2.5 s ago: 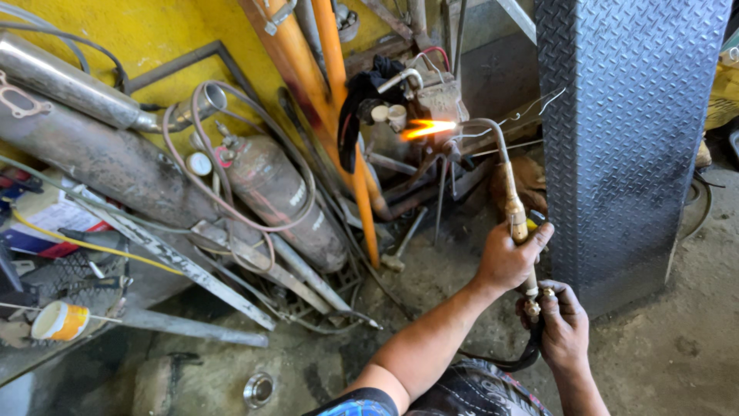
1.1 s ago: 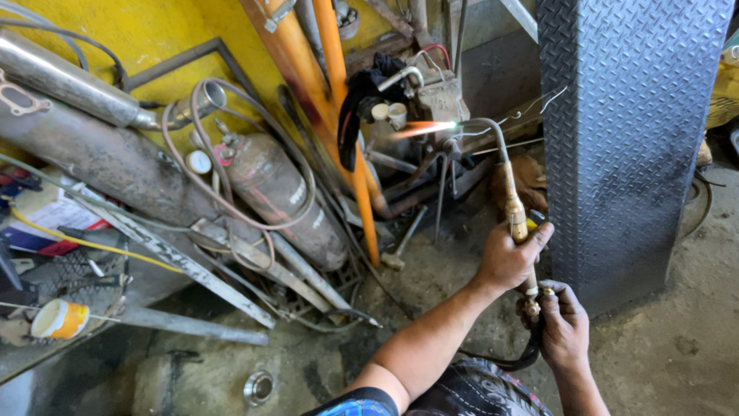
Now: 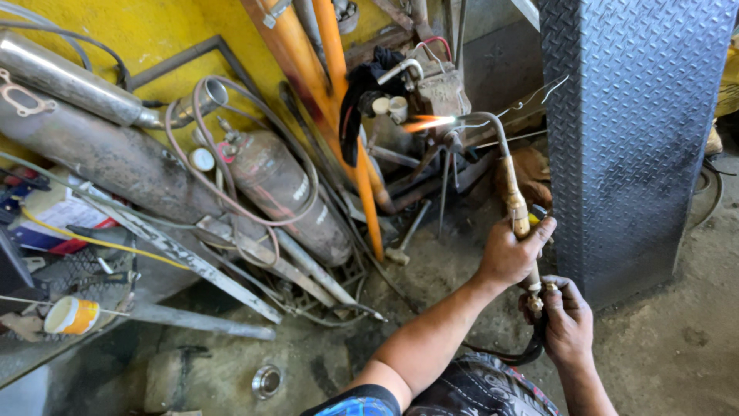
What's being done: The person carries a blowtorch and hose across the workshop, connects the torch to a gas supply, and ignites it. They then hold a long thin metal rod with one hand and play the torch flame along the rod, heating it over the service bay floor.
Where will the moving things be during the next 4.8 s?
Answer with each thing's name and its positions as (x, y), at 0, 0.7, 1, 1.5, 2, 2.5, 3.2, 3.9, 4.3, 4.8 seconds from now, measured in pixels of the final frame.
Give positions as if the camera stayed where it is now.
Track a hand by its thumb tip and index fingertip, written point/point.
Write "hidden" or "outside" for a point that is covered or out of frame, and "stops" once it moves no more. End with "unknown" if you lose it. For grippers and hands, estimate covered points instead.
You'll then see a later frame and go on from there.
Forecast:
left hand: (552, 222)/(544, 239) (545, 220)/(540, 235) (544, 220)/(538, 234) (543, 221)/(537, 237) (544, 221)/(537, 237) (543, 223)/(537, 239) (543, 225)/(538, 237) (546, 224)/(540, 237) (537, 221)/(528, 239) (539, 222)/(530, 241)
right hand: (553, 287)/(541, 281) (547, 285)/(537, 279) (546, 286)/(536, 280) (545, 285)/(534, 280) (545, 286)/(535, 280) (546, 286)/(534, 281) (542, 289)/(533, 281) (543, 289)/(535, 281) (538, 285)/(530, 277) (539, 285)/(532, 278)

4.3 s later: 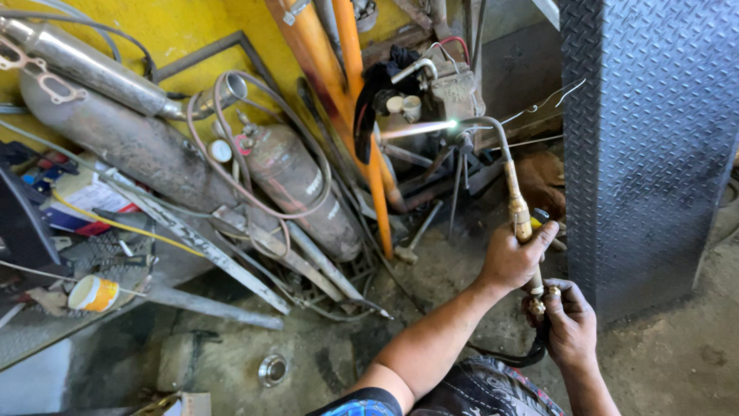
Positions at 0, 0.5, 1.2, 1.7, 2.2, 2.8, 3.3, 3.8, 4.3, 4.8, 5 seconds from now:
brass blowtorch with hose: (518, 210) (519, 213) (537, 233) (530, 237) (534, 225) (565, 231) (573, 225) (580, 227) (579, 233) (567, 252) (552, 251)
yellow lighter: (537, 220) (539, 221) (556, 242) (545, 244) (545, 233) (575, 237) (584, 232) (593, 235) (591, 242) hidden hidden
left hand: (554, 226)/(544, 244) (556, 228)/(546, 247) (572, 251)/(558, 264) (562, 254)/(551, 264) (560, 239)/(547, 254) (590, 245)/(570, 260) (601, 239)/(579, 251) (608, 242)/(587, 252) (609, 250)/(592, 255) (589, 279)/(581, 262) (574, 274)/(563, 257)
right hand: (552, 291)/(543, 283) (553, 291)/(546, 283) (597, 294)/(580, 271) (579, 289)/(564, 274) (577, 298)/(556, 282) (583, 307)/(578, 292) (584, 297)/(581, 284) (591, 298)/(588, 285) (610, 310)/(604, 288) (561, 276)/(573, 248) (544, 273)/(555, 247)

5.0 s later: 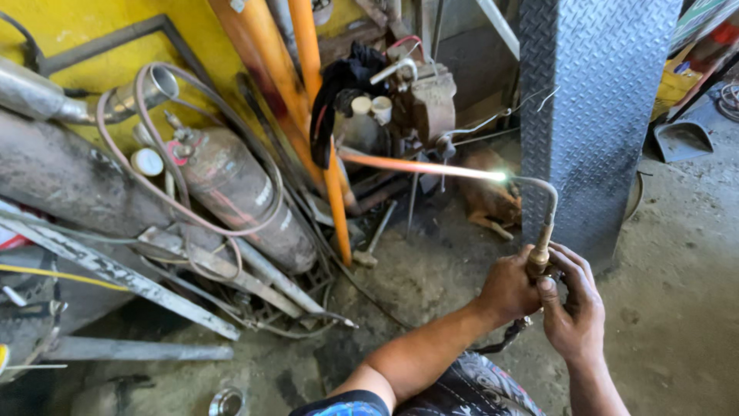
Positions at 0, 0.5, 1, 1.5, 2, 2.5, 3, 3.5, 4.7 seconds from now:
brass blowtorch with hose: (539, 253) (536, 260) (551, 266) (569, 271) (550, 236) (526, 224) (536, 234) stops
yellow lighter: hidden hidden hidden hidden (571, 244) (549, 233) (561, 242) (567, 239) (561, 240)
left hand: (558, 273)/(544, 257) (556, 281)/(539, 267) (573, 291)/(554, 274) (592, 300)/(570, 280) (588, 250)/(570, 259) (565, 237)/(553, 258) (580, 248)/(564, 262) (587, 244)/(567, 259) (580, 245)/(563, 261)
right hand: (541, 277)/(547, 251) (539, 285)/(544, 260) (554, 293)/(561, 266) (574, 299)/(579, 273) (575, 296)/(547, 288) (555, 303)/(542, 289) (551, 305)/(544, 295) (554, 300)/(548, 291) (551, 301)/(546, 287)

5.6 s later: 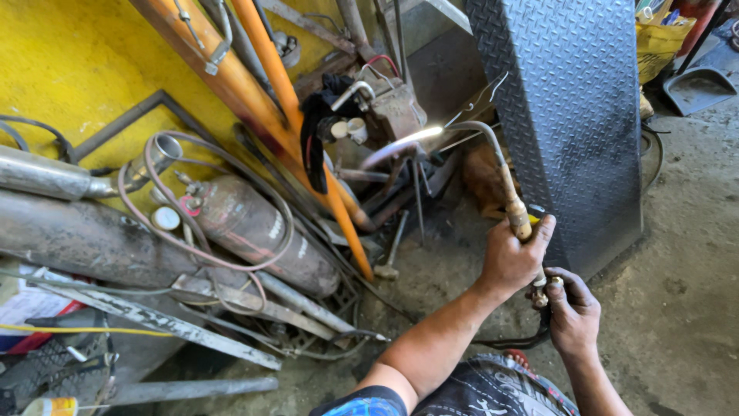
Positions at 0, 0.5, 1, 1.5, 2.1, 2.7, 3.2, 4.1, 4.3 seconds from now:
brass blowtorch with hose: (516, 210) (517, 212) (517, 213) (516, 213) (515, 214) (511, 217) (473, 225) (459, 155) (452, 150)
long thin metal rod: (72, 409) (72, 409) (72, 409) (72, 409) (72, 409) (72, 409) (239, 346) (398, 286) (384, 266)
yellow lighter: (533, 216) (535, 218) (534, 219) (533, 219) (533, 219) (526, 220) (461, 257) (396, 295) (385, 276)
left hand: (552, 219)/(542, 239) (554, 220)/(543, 243) (553, 221)/(542, 243) (552, 221)/(541, 243) (551, 221)/(540, 241) (543, 222)/(530, 234) (499, 237)/(477, 226) (374, 291)/(396, 288) (367, 268)/(384, 271)
right hand: (552, 281)/(547, 269) (553, 283)/(548, 270) (553, 284)/(548, 270) (552, 284)/(547, 271) (552, 282)/(547, 269) (547, 277)/(548, 248) (485, 257)/(492, 232) (458, 176)/(460, 173) (451, 169)/(451, 165)

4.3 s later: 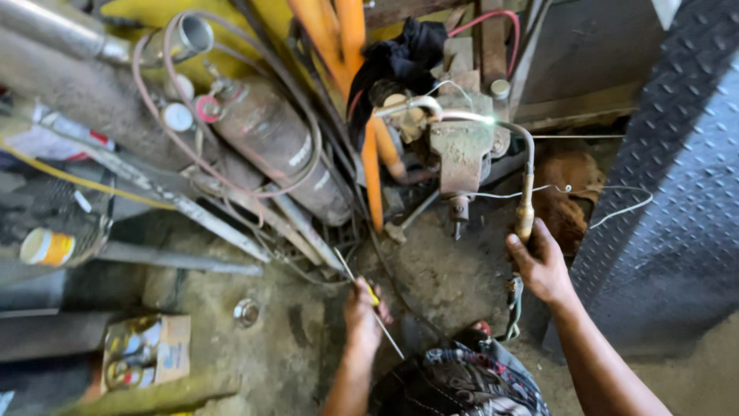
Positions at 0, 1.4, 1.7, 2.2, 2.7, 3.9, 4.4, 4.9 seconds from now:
brass blowtorch with hose: (525, 214) (505, 264) (497, 271) (497, 274) (483, 259) (476, 258) (482, 255) (486, 258)
long thin metal rod: (369, 304) (324, 165) (342, 172) (352, 175) (355, 175) (351, 90) (348, 82) (346, 81)
yellow lighter: (373, 296) (280, 168) (294, 176) (305, 176) (303, 177) (348, 101) (338, 86) (339, 90)
left hand: (359, 278)/(375, 288) (297, 161)/(302, 165) (314, 165)/(319, 170) (326, 167)/(330, 167) (323, 170)/(325, 168) (365, 96)/(364, 101) (355, 81)/(353, 83) (355, 86)/(352, 86)
right hand: (508, 238)/(513, 230) (483, 282)/(491, 274) (477, 286)/(489, 275) (475, 288)/(486, 278) (457, 276)/(466, 266) (449, 271)/(459, 264) (452, 268)/(466, 259) (456, 271)/(468, 263)

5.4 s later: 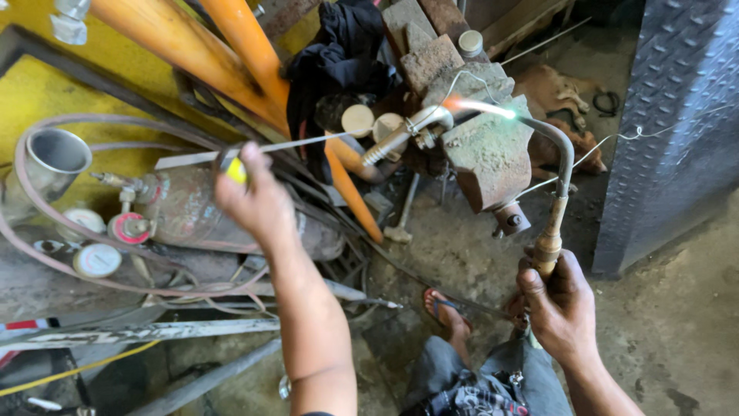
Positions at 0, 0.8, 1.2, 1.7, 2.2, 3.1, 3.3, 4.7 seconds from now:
brass blowtorch with hose: (550, 242) (508, 251) (504, 251) (516, 246) (539, 211) (539, 197) stops
long thin metal rod: (254, 150) (311, 283) (323, 277) (350, 273) (387, 299) (407, 297) (404, 294) (405, 287)
yellow lighter: (234, 168) (264, 351) (283, 343) (309, 355) (382, 393) (418, 392) (416, 388) (421, 378)
left hand: (248, 146)/(252, 148) (277, 320)/(270, 320) (302, 312)/(286, 311) (325, 314)/(305, 326) (390, 356)/(363, 358) (420, 356)/(391, 359) (420, 355)/(387, 357) (423, 343)/(392, 346)
right hand: (524, 271)/(528, 253) (492, 279)/(494, 263) (489, 279)/(488, 261) (507, 278)/(503, 259) (543, 246)/(530, 229) (548, 229)/(532, 213) (548, 228)/(532, 214) (542, 232)/(530, 215)

